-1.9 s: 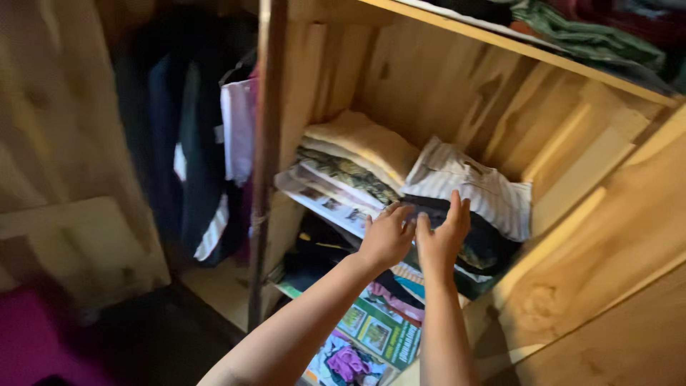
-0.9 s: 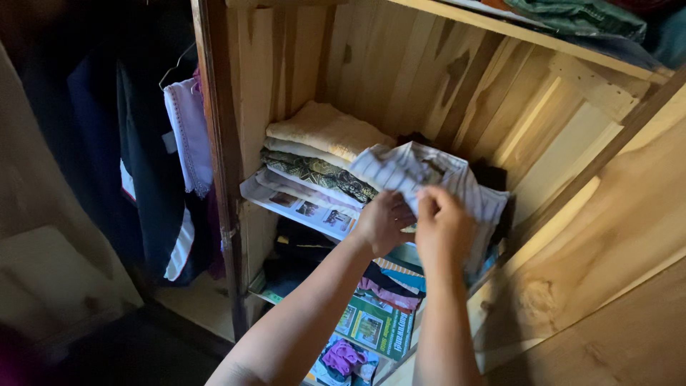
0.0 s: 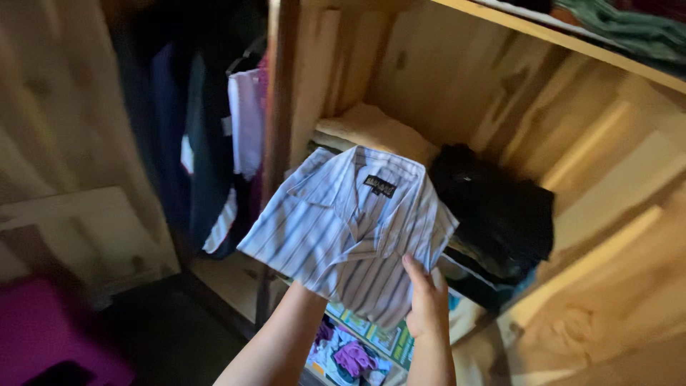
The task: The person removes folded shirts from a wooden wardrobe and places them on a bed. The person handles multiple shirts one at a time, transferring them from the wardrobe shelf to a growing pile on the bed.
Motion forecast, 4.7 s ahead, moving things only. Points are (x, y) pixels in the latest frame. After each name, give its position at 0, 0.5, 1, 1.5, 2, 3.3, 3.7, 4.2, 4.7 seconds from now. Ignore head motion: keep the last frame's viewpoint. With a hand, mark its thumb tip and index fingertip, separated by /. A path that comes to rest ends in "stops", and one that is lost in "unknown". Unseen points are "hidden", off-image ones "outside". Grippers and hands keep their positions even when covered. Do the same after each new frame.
light striped shirt: (352, 231) (213, 285) outside outside outside outside stops
left hand: (324, 193)/(367, 190) (107, 268)/(175, 239) outside outside outside outside outside (62, 368)/(87, 325) (334, 249)/(341, 230)
right hand: (410, 259)/(413, 248) (291, 275)/(295, 248) (103, 347)/(101, 313) outside outside outside outside (90, 351)/(114, 309) (341, 250)/(364, 227)

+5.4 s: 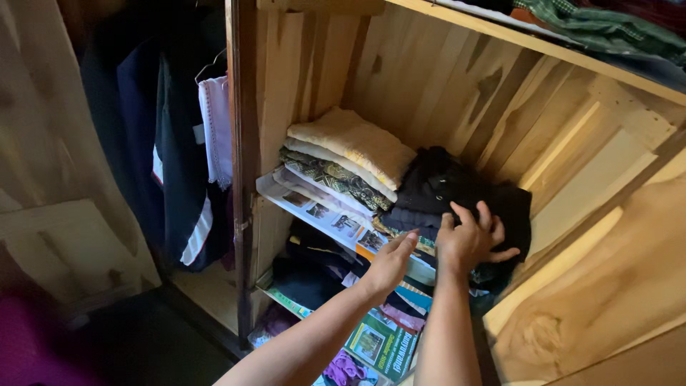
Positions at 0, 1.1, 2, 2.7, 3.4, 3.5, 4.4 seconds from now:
black patterned shirt: (466, 198) (306, 268) outside hidden hidden hidden hidden
left hand: (412, 236)/(418, 233) (292, 244)/(329, 239) outside unknown
right hand: (446, 215)/(453, 205) (357, 281)/(389, 249) outside outside outside outside outside

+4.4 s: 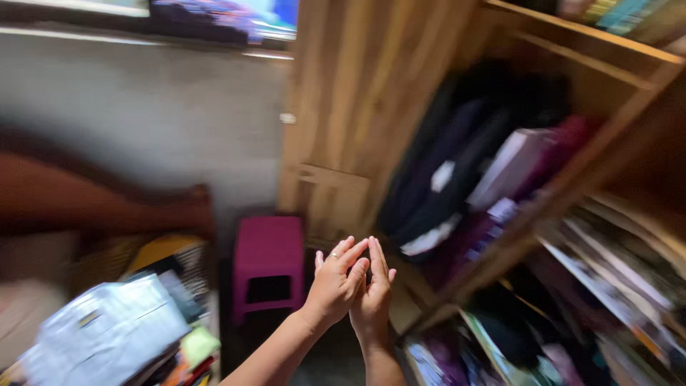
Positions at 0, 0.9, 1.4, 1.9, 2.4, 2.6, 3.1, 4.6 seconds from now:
dark gray collared shirt: outside outside outside outside outside outside (598, 292) outside
left hand: (364, 264)/(365, 242) outside/(685, 321) outside outside outside (672, 279)/outside (526, 232)/(556, 241) outside
right hand: (360, 263)/(372, 239) (681, 334)/outside outside outside outside outside (623, 323)/(613, 305) outside

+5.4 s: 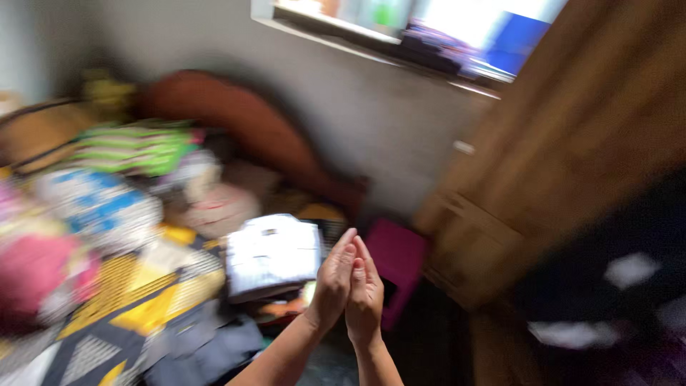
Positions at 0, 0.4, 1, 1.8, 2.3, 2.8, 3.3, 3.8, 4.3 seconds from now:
navy polo shirt: outside outside outside outside outside outside outside (382, 333) (218, 313)
left hand: (347, 252)/(352, 234) outside/(645, 383) outside outside outside outside (588, 323)/(645, 342) (309, 278)/(343, 264) (156, 292)/(172, 292)
right hand: (358, 263)/(355, 240) outside outside outside outside outside outside (436, 328)/(437, 297) (272, 284)/(269, 264)

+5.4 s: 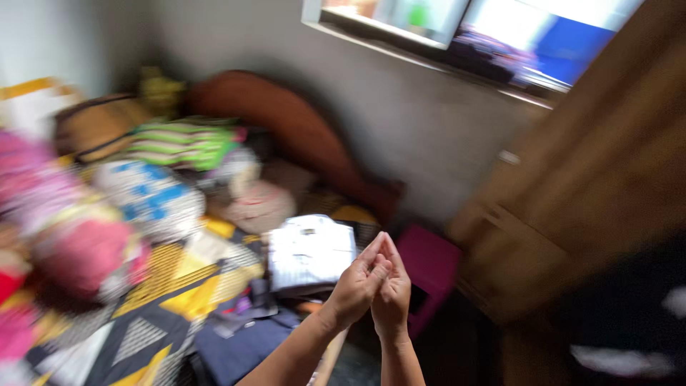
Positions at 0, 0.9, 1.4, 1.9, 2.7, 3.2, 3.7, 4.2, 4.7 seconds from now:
green batik shirt: outside outside outside outside outside outside (522, 359) (319, 293) (268, 301)
left hand: (386, 264)/(383, 238) outside outside outside outside (683, 359)/outside (422, 259)/(474, 265) (264, 279)/(275, 267) (226, 301)/(228, 299)
right hand: (378, 262)/(384, 240) outside outside outside outside outside (577, 377)/(569, 347) (367, 278)/(362, 259) (308, 278)/(304, 269)

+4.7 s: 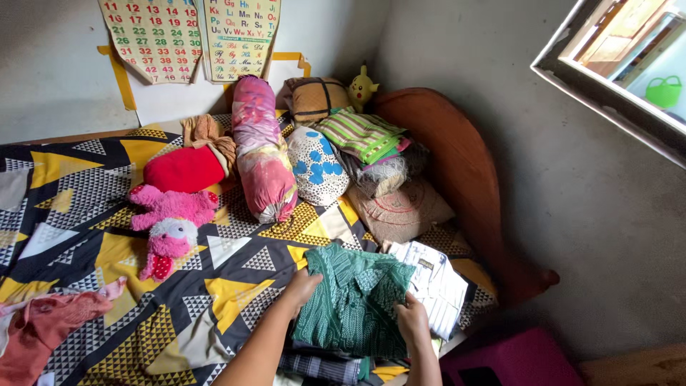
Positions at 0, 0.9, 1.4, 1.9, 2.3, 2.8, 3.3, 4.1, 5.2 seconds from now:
green batik shirt: (352, 300) (371, 322) stops
yellow-brown batik shirt: hidden hidden hidden hidden hidden hidden hidden outside (392, 321)
left hand: (320, 277)/(321, 276) outside unknown
right hand: (394, 304)/(394, 293) outside unknown

